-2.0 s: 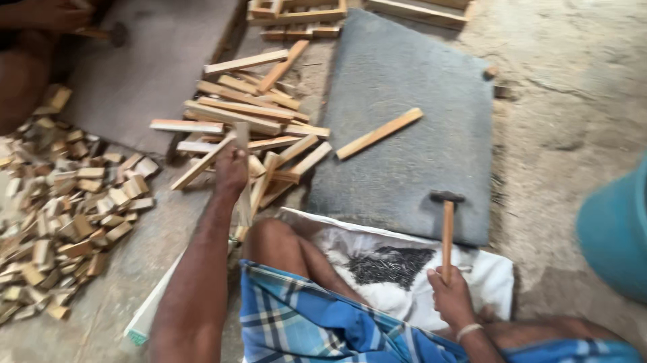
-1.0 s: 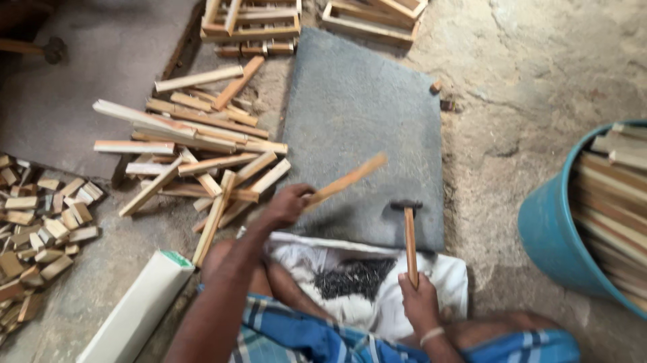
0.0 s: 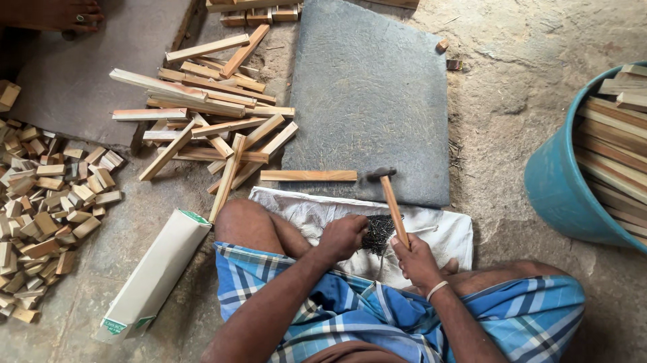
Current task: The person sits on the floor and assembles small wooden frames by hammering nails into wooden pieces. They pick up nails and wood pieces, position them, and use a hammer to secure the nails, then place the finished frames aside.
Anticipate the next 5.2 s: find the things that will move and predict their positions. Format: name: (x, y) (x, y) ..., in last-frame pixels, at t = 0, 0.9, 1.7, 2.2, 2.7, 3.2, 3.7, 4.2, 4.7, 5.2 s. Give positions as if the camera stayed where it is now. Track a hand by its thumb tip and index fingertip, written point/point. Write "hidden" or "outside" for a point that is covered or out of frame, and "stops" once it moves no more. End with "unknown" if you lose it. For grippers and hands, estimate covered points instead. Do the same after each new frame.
hammer with wooden handle: (392, 204) (394, 197) (417, 196) (378, 199) (415, 208) (390, 223) (386, 220) (395, 209) (391, 203) (375, 197)
light tan wooden stick: (308, 175) (304, 171) (306, 170) (305, 177) (328, 176) (304, 187) (304, 187) (304, 187) (302, 176) (298, 174)
left hand: (363, 232)/(363, 227) (353, 177)/(352, 162) (349, 181)/(342, 152) (350, 181)/(350, 158) (296, 151)/(282, 149) (358, 243)/(360, 236) (356, 246)/(358, 243) (332, 189)/(338, 185) (349, 178)/(347, 167) (349, 178)/(346, 167)
right hand: (392, 241)/(393, 247) (394, 233)/(397, 241) (402, 234)/(411, 224) (392, 238)/(403, 238) (410, 239)/(410, 251) (397, 257)/(400, 267) (389, 252)/(391, 259) (396, 242)/(396, 252) (392, 238)/(393, 249) (391, 234)/(400, 229)

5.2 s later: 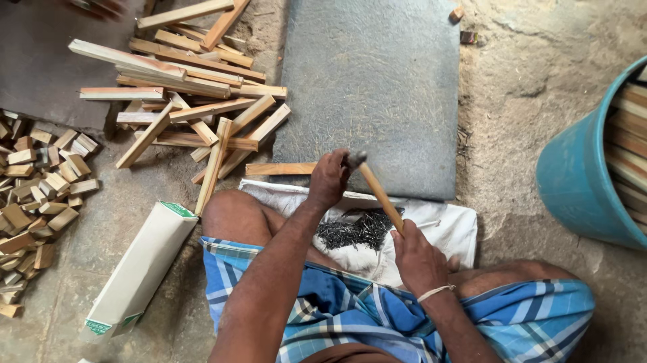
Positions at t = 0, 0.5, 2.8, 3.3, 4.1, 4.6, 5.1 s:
hammer with wooden handle: (379, 194) (407, 190) (431, 205) stops
light tan wooden stick: (295, 168) (298, 172) hidden (130, 43) stops
cream and orange wooden stick: hidden hidden hidden hidden (389, 165) (307, 217) (320, 199)
bunch of wooden sticks: hidden hidden outside outside (462, 161) (351, 114) (351, 114)
right hand: (395, 233)/(405, 227) (408, 237)/(415, 226) outside outside (478, 219)/(521, 169) (368, 179)/(375, 153) (355, 218)/(352, 207)

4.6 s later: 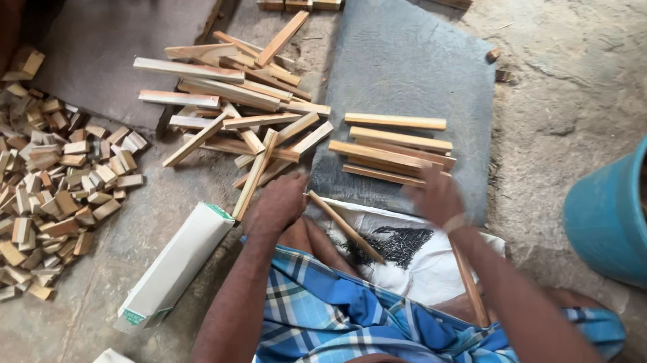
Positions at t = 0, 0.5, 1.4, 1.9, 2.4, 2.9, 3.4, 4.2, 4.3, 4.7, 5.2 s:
hammer with wooden handle: (465, 272) (465, 272) (465, 272) (451, 232) (441, 242) (446, 237) (437, 213) (433, 218) (444, 232) (475, 260) (475, 260)
cream and orange wooden stick: (346, 227) (358, 211) (346, 186) (344, 188) (344, 188) (331, 185) (331, 181) (336, 184) (335, 184) (337, 163) (344, 179)
left hand: (305, 198)/(308, 179) (320, 202)/(316, 186) (390, 256)/(391, 254) (384, 255)/(388, 252) (374, 212)/(379, 208) (369, 186)/(375, 176) (378, 186)/(380, 176) (374, 189)/(384, 166) (374, 186)/(389, 173) (301, 137)/(284, 127) (373, 237)/(380, 229)
right hand: (407, 197)/(415, 172) (391, 233)/(388, 222) (392, 201)/(387, 192) (437, 258)/(440, 248) (425, 263)/(421, 261) (427, 258)/(422, 258) (429, 256)/(436, 248) (436, 255)/(440, 257) (445, 261)/(447, 265) (456, 355)/(471, 321) (450, 269)/(469, 253)

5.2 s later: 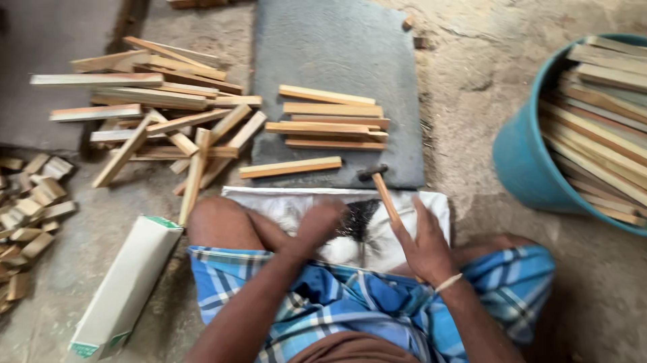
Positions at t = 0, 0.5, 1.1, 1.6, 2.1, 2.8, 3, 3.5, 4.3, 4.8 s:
hammer with wooden handle: (388, 204) (367, 197) (375, 187) (365, 165) (401, 181) (404, 177) (403, 176) (401, 178) (368, 190) (378, 186)
cream and orange wooden stick: (291, 166) (291, 166) (279, 166) (277, 164) (279, 164) (167, 93) stops
greyish brown wooden stick: (336, 144) (336, 144) (336, 144) (336, 144) (336, 144) (336, 144) (338, 148) (326, 165) (287, 166) (287, 166)
left hand: (329, 219)/(334, 210) (338, 213)/(339, 208) (324, 158)/(324, 149) (329, 161)/(326, 150) (331, 170)/(324, 147) (275, 139)/(285, 121) (319, 168)/(314, 144) (305, 166)/(309, 165) (344, 225)/(356, 216) (329, 180)/(331, 171)
right hand: (392, 228)/(407, 210) (368, 228)/(369, 230) (372, 221)/(369, 222) (375, 213)/(384, 206) (389, 217)/(396, 207) (403, 215)/(399, 218) (401, 214)/(399, 219) (398, 213)/(397, 222) (377, 224)/(379, 232) (377, 223)/(377, 226)

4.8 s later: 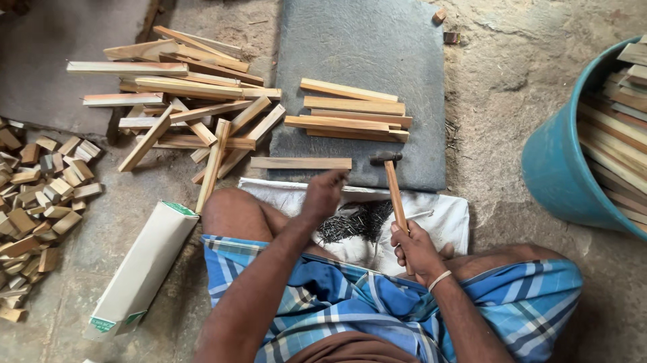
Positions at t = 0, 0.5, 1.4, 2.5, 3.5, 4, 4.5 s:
hammer with wooden handle: (395, 194) (395, 192) (432, 192) (388, 196) (395, 193) (395, 188) (387, 182)
left hand: (345, 181)/(347, 172) (347, 157)/(345, 149) (336, 158)/(336, 139) (331, 189)/(328, 177) (335, 167)/(339, 156) (341, 156)/(340, 151) (338, 157)/(338, 150)
right hand: (393, 228)/(392, 231) (391, 227)/(390, 226) (411, 230)/(418, 217) (393, 226)/(396, 237) (392, 226)/(396, 234) (396, 223)/(399, 230) (397, 224)/(407, 217)

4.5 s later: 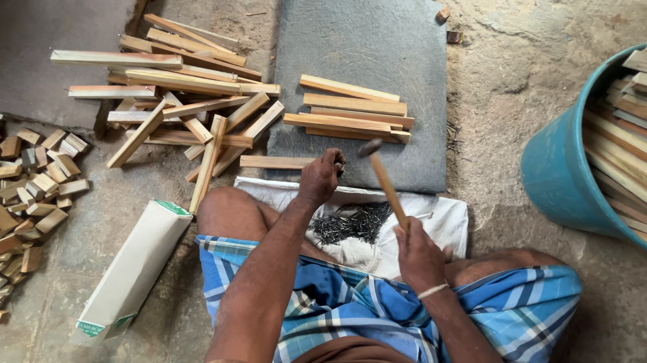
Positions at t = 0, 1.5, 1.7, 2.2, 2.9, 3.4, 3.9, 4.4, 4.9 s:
hammer with wooden handle: (387, 187) (412, 198) (414, 200) (385, 200) (383, 207) (396, 199) (393, 194) (377, 185) (375, 186)
greyish brown wooden stick: (290, 162) (194, 72) stops
orange-brown wooden stick: (337, 123) (352, 135) (334, 153) (292, 189) (292, 189) (292, 189) (287, 161) (284, 156) (287, 160)
left hand: (337, 159)/(337, 152) (324, 155)/(325, 153) (305, 162)/(310, 157) (369, 243)/(371, 237) (364, 238)/(367, 233) (323, 169)/(331, 161) (345, 165)/(342, 151) (343, 166)/(340, 150) (340, 169)/(339, 155)
right hand: (397, 229)/(407, 222) (403, 231)/(401, 238) (404, 231)/(403, 238) (388, 235)/(387, 239) (369, 223)/(374, 226) (388, 233)/(389, 234) (390, 226)/(391, 238) (388, 227)/(397, 224) (388, 231)/(398, 226)

